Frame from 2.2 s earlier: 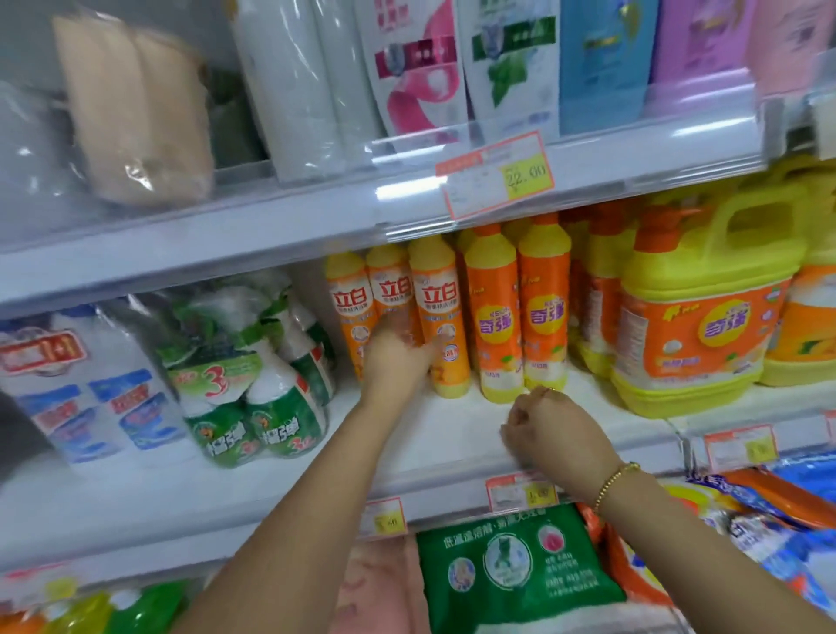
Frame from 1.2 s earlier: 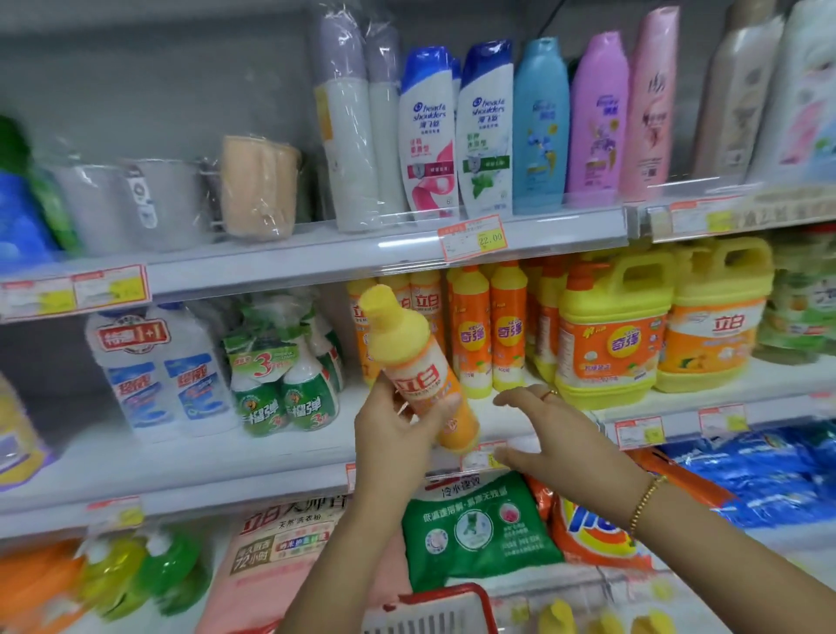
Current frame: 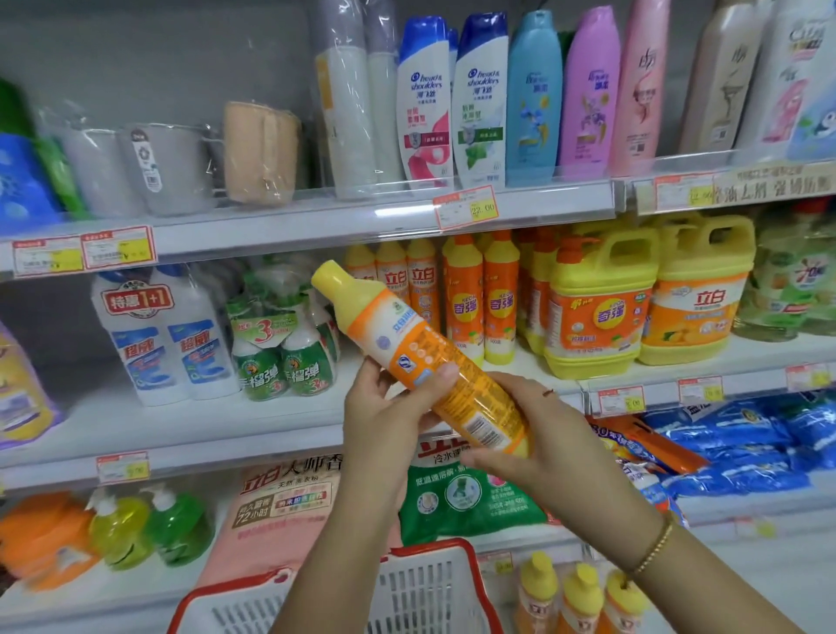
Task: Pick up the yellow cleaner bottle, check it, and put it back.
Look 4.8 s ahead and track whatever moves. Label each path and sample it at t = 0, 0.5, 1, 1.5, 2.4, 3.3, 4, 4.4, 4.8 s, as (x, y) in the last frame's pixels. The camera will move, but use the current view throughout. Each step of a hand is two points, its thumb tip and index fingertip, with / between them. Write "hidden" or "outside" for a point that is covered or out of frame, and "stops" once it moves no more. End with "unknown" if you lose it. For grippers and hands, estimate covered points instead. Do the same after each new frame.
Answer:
yellow dish soap bottle with orange label: (425, 362) (474, 421) (567, 428) (676, 598) outside hidden hidden hidden outside
yellow dish soap bottle with orange label: (362, 264) (362, 264) (362, 264) (362, 264) (362, 264) (365, 296) (386, 360) (364, 354) (369, 336)
left hand: (457, 376)/(425, 340) (382, 309)/(406, 310) (489, 339)/(483, 318) outside/(677, 576) outside/(634, 615) (383, 308)/(364, 301) (407, 381)/(383, 345) (400, 355)/(385, 348) (363, 337)/(374, 312)
right hand: (453, 455)/(465, 382) (500, 405)/(428, 461) (559, 457)/(522, 452) (681, 584)/(665, 572) (650, 575)/(630, 550) (464, 376)/(472, 390) (428, 417)/(453, 390) (420, 437)/(430, 358) (461, 395)/(430, 371)

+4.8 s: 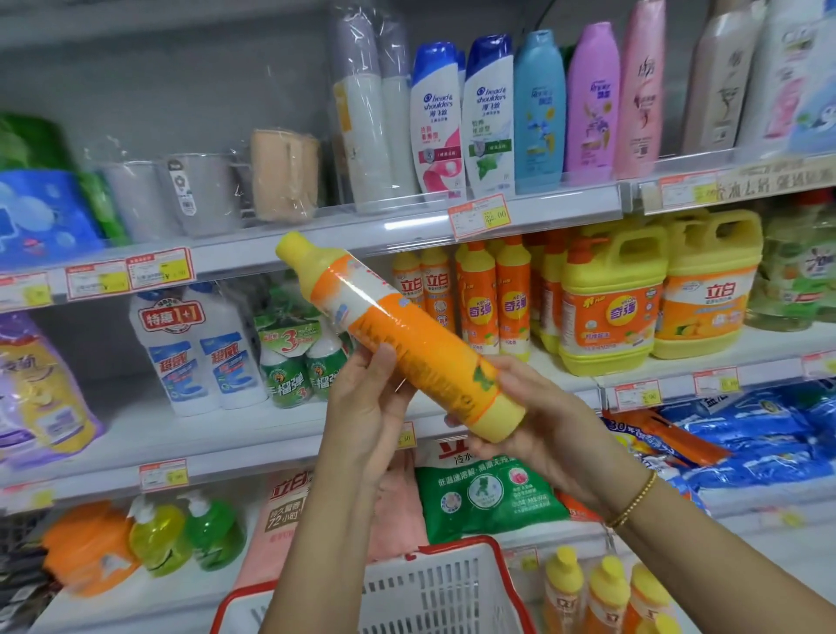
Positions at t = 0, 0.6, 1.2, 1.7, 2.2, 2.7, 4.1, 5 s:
yellow dish soap bottle with orange label: (661, 626) (661, 626) (661, 626) (661, 626) outside outside hidden outside
yellow dish soap bottle with orange label: (402, 340) (427, 363) (484, 379) (609, 411) (731, 577) outside hidden outside
yellow dish soap bottle with orange label: (409, 278) (409, 278) (409, 278) (409, 278) (409, 278) (409, 278) (410, 300) (411, 339)
left hand: (398, 340)/(400, 318) (440, 345)/(418, 326) (401, 321)/(423, 328) (612, 398)/(567, 347) outside/(678, 610) outside/(675, 617) (422, 304)/(412, 301) (443, 361)/(410, 334)
right hand: (488, 389)/(456, 370) (459, 442)/(468, 369) (535, 360)/(457, 412) (592, 435)/(592, 396) (718, 595)/(735, 564) outside/(705, 628) (471, 374)/(477, 373) (466, 417)/(473, 347)

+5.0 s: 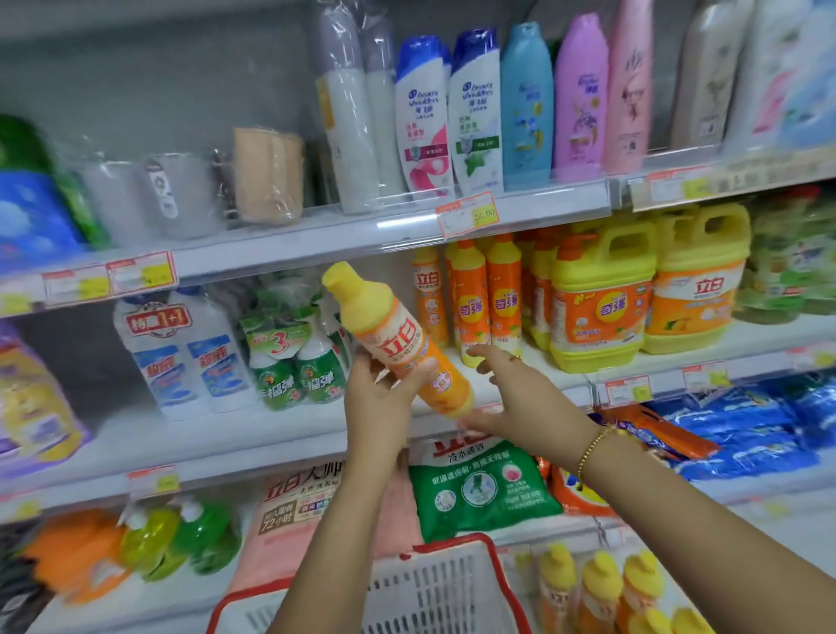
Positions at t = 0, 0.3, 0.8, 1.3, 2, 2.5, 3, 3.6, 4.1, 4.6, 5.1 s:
yellow dish soap bottle with orange label: (400, 341) (396, 349) (386, 356) (414, 384) (429, 401) (402, 336) (378, 304) (381, 300) (378, 289) stops
yellow dish soap bottle with orange label: (430, 294) (430, 294) (430, 294) (430, 294) (430, 294) (430, 294) (430, 294) (430, 294) (429, 293) (422, 317) (433, 315)
left hand: (433, 363)/(400, 336) (416, 345)/(400, 325) (370, 335)/(358, 308) (360, 303)/(369, 298) (416, 361)/(421, 362) (432, 346)/(412, 334) (395, 320)/(374, 311) (393, 320)/(373, 308) (441, 308)/(428, 295) (444, 339)/(422, 317) (460, 342)/(430, 308)
right hand: (456, 419)/(463, 348) (457, 428)/(484, 361) (474, 385)/(454, 378) (451, 451)/(416, 412) (475, 407)/(429, 436) (424, 382)/(425, 378) (436, 376)/(441, 373) (460, 369)/(468, 380) (460, 367)/(468, 375) (460, 370)/(465, 371) (462, 386)/(465, 329)

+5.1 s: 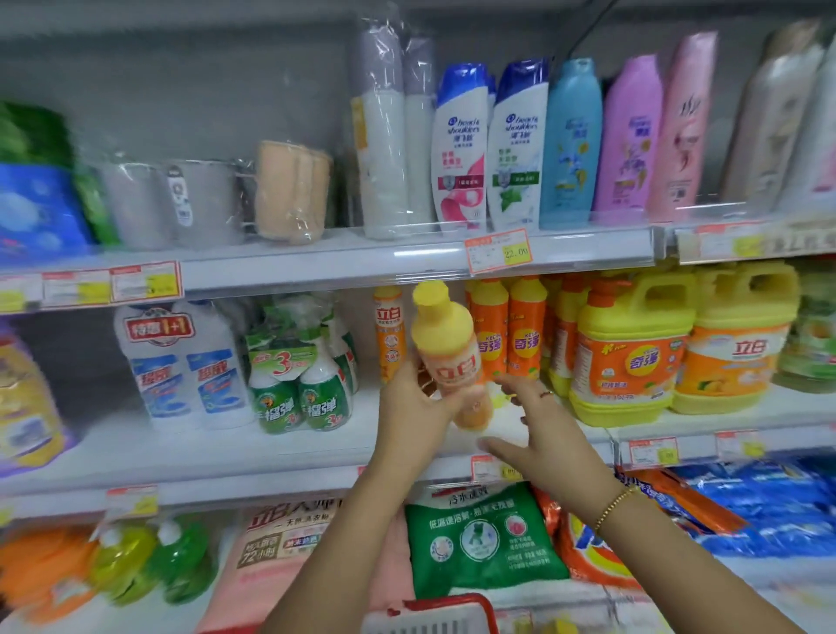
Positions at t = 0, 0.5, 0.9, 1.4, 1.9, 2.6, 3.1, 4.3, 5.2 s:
yellow dish soap bottle with orange label: (452, 356) (444, 344) (434, 373) (461, 409) (446, 434) (427, 353) (425, 345) (421, 321) (421, 321)
left hand: (479, 388)/(450, 347) (443, 341)/(443, 316) (454, 368)/(435, 337) (414, 337)/(430, 332) (395, 375)/(415, 369) (416, 380)/(417, 361) (400, 352)/(386, 335) (399, 362)/(401, 362) outside/(568, 624)
right hand: (477, 436)/(486, 373) (489, 444)/(530, 381) (491, 438)/(496, 385) (498, 490)/(460, 423) (480, 455)/(447, 464) (449, 416)/(456, 369) (410, 379)/(435, 359) (433, 367)/(439, 377) outside/(612, 629)

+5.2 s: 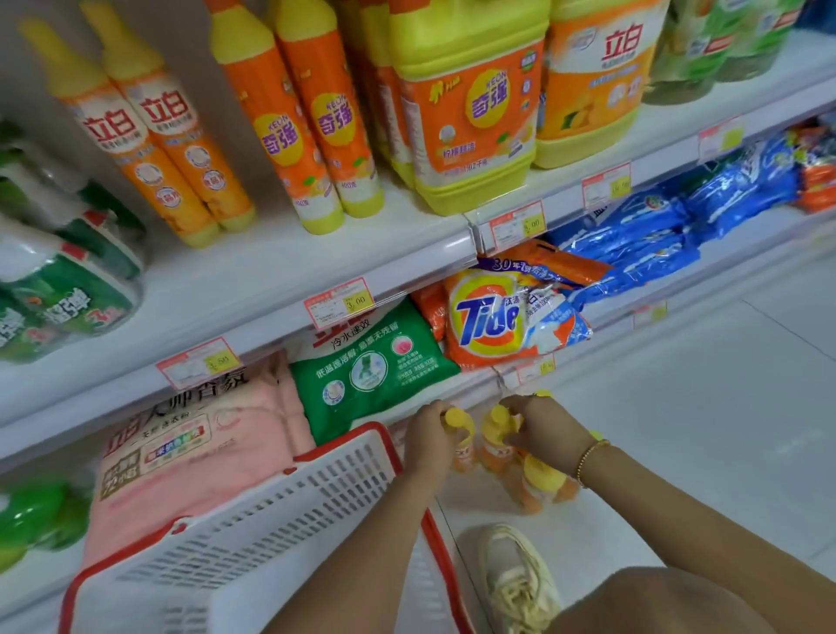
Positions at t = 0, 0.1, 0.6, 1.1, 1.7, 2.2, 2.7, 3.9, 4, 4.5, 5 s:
yellow dish soap bottle with orange label: (571, 481) (571, 481) (571, 481) (571, 481) (571, 481) (571, 481) (571, 481) (571, 481) (571, 481) (571, 481) (580, 465)
yellow dish soap bottle with orange label: (458, 438) (457, 439) (380, 393) outside (86, 197) (151, 203) (148, 192) (136, 177) (123, 156) stops
yellow dish soap bottle with orange label: (498, 438) (498, 437) (488, 442) (235, 205) (147, 167) (207, 179) (207, 174) (186, 159) (183, 151) stops
left hand: (462, 437)/(461, 412) (461, 438)/(458, 412) (359, 364)/(353, 341) outside (15, 99)/outside (174, 217)/(140, 188) (153, 208)/(122, 193) (167, 217)/(135, 206) (167, 229)/(173, 248) (514, 447)/(512, 412) (556, 488)/(545, 447)
right hand: (504, 437)/(498, 403) (499, 436)/(496, 404) (483, 431)/(485, 405) (254, 164)/(260, 104) (77, 96)/(83, 57) (188, 225)/(201, 158) (212, 241)/(227, 210) (221, 227)/(246, 219) (226, 206)/(262, 220) (586, 431)/(577, 393) (569, 483)/(573, 440)

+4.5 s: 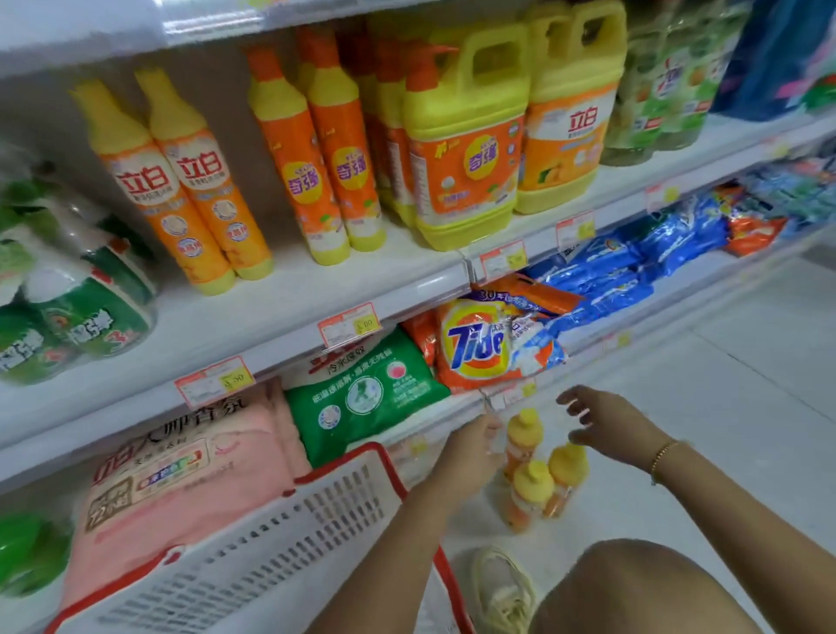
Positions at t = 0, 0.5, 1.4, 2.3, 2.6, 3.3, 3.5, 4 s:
yellow dish soap bottle with orange label: (528, 495) (539, 480) (29, 205) (168, 228) (170, 227) (149, 204) stops
yellow dish soap bottle with orange label: (563, 478) (569, 468) (185, 184) (204, 207) (209, 205) (212, 195) stops
left hand: (506, 458)/(501, 427) (544, 498)/(532, 461) (124, 238)/(66, 167) (202, 291)/(179, 263) (204, 286)/(185, 256) (452, 402)/(448, 423) (509, 467)/(500, 438) (514, 476)/(514, 440)
right hand: (569, 441)/(558, 408) (555, 494)/(556, 454) (209, 226)/(229, 151) (236, 286)/(244, 256) (235, 281)/(243, 254) (498, 368)/(508, 365) (546, 458)/(532, 410) (508, 439)/(522, 416)

